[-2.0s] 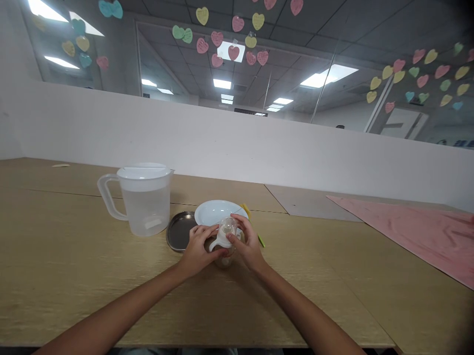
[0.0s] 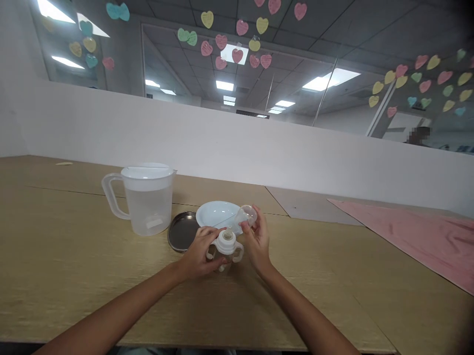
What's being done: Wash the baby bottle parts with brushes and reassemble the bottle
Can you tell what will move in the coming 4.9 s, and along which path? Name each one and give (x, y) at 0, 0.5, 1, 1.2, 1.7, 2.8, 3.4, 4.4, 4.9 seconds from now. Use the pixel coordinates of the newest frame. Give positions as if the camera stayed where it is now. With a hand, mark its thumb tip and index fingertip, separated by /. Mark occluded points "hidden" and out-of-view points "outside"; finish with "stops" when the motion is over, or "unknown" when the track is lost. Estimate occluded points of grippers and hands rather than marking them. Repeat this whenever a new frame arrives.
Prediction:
clear bottle cap: (247, 216) (237, 223) (235, 223) (235, 222) (226, 220) stops
white screw collar ring: (227, 241) (227, 239) (226, 238) (226, 238) (227, 239) (230, 234) (254, 209) (238, 220) (240, 216)
clear silicone nipple: (228, 235) (228, 234) (227, 233) (227, 233) (228, 233) (235, 229) (265, 210) (240, 221) (249, 215)
right hand: (245, 225)/(254, 209) (239, 230)/(240, 210) (238, 230)/(242, 207) (238, 228)/(242, 207) (223, 249)/(232, 234) (230, 240)/(227, 221) (256, 216)/(254, 203) (234, 226)/(236, 213) (237, 222)/(243, 208)

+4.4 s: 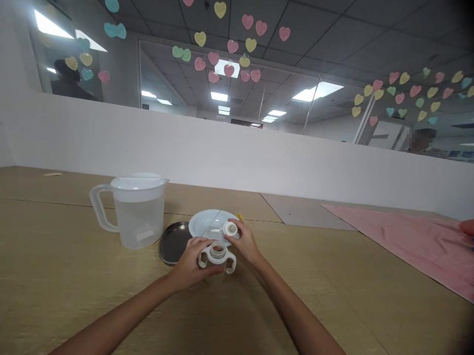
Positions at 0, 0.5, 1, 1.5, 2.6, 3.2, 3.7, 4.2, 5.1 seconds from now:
white screw collar ring: (230, 229) (232, 225) (205, 265) (203, 269) (194, 227) (209, 237) stops
clear silicone nipple: (233, 230) (240, 223) (214, 265) (213, 264) (234, 231) (228, 236) hidden hidden hidden
clear pitcher with white lid: (139, 211) (139, 211) (139, 211) (139, 211) (139, 211) (139, 211) (139, 211) (141, 209) (166, 218)
left hand: (220, 269)/(219, 245) (219, 269)/(216, 236) (208, 278)/(212, 245) (213, 278)/(214, 248) (199, 230)/(191, 219) (184, 222)/(184, 217) unknown
right hand: (226, 235)/(229, 221) (228, 231)/(234, 216) (204, 276)/(209, 250) (215, 262)/(208, 261) (233, 230)/(235, 226) (233, 234)/(228, 230) (242, 228)/(238, 224) (248, 227)/(245, 227) (249, 229)/(245, 231)

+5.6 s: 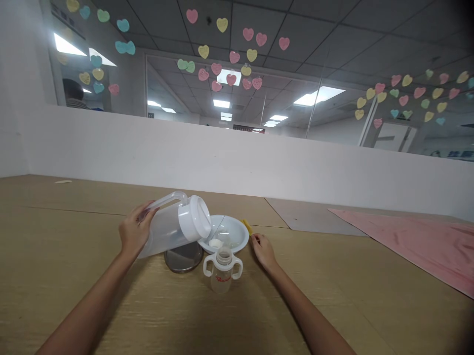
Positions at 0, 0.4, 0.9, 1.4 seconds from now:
clear pitcher with white lid: (173, 225) (173, 224) (166, 212) (186, 228)
left hand: (155, 208)/(154, 204) (153, 208)/(152, 204) (136, 201)/(136, 202) (161, 208)/(159, 205)

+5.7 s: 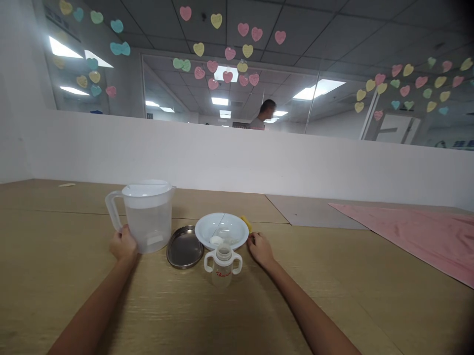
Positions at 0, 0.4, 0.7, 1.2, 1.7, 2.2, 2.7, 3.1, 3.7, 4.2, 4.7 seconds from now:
thin straw with white weight: hidden hidden hidden hidden hidden (229, 223) (223, 206) (220, 210) (219, 213) stops
yellow sponge brush with green handle: (248, 228) (248, 228) (253, 231) (254, 227) (250, 219) (250, 217) (250, 208) (243, 214) stops
right hand: (249, 239)/(248, 238) (252, 241)/(250, 238) (260, 246)/(255, 233) (262, 242)/(255, 230) (255, 234)/(249, 226) (254, 232)/(248, 226) (254, 227)/(253, 216) (248, 230)/(244, 222) (251, 231)/(245, 222) (249, 229)/(251, 231) (250, 227)/(253, 235)

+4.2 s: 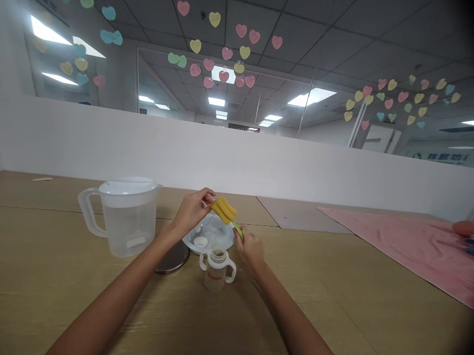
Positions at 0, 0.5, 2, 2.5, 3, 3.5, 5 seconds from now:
clear bottle cap: (211, 236) (211, 236) (211, 236) (211, 233) (208, 216) (209, 209) (208, 230)
thin straw with white weight: (204, 214) (207, 215) (163, 242) stops
yellow sponge brush with green handle: (231, 220) (233, 217) (227, 220) (226, 220) (227, 220) (231, 221) (223, 237)
left hand: (213, 205)/(215, 197) (215, 206)/(217, 193) (184, 223)/(186, 218) (204, 236)/(216, 225) (211, 224)/(214, 207) (212, 214)/(216, 200) (219, 217)/(207, 232)
right hand: (236, 231)/(239, 233) (238, 229)/(241, 237) (237, 230)/(242, 239) (235, 231)/(241, 239) (236, 231)/(241, 240) (233, 236)/(239, 241) (232, 242)/(238, 247)

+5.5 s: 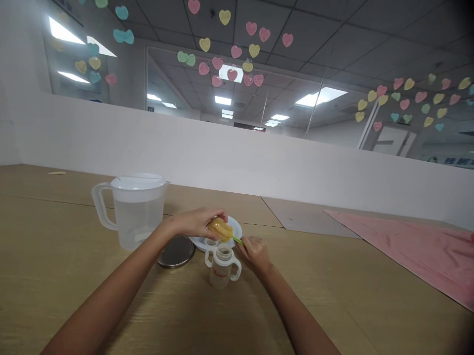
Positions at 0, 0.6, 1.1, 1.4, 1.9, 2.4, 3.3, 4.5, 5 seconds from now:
clear bottle cap: (217, 227) (226, 223) (221, 214) (190, 209) (179, 234) (180, 238) (182, 246) stops
clear silicone nipple: hidden hidden hidden hidden hidden hidden (220, 205) (216, 199) (213, 192)
yellow sponge brush with green handle: (230, 235) (236, 232) (238, 231) (248, 225) (241, 227) (239, 226) (239, 217) (236, 218) (225, 227)
left hand: (219, 238)/(225, 225) (222, 231)/(235, 225) (230, 206)/(223, 216) (191, 215)/(194, 204) (181, 241)/(188, 232) (179, 241)/(191, 222) (226, 212)/(223, 204) (219, 201)/(216, 196) (214, 195)/(214, 185)
right hand: (238, 242)/(243, 247) (240, 238)/(244, 243) (243, 238)/(244, 242) (249, 233)/(247, 242) (244, 235)/(244, 242) (244, 234)/(245, 243) (243, 229)/(246, 239) (241, 230)/(244, 242) (234, 238)/(241, 245)

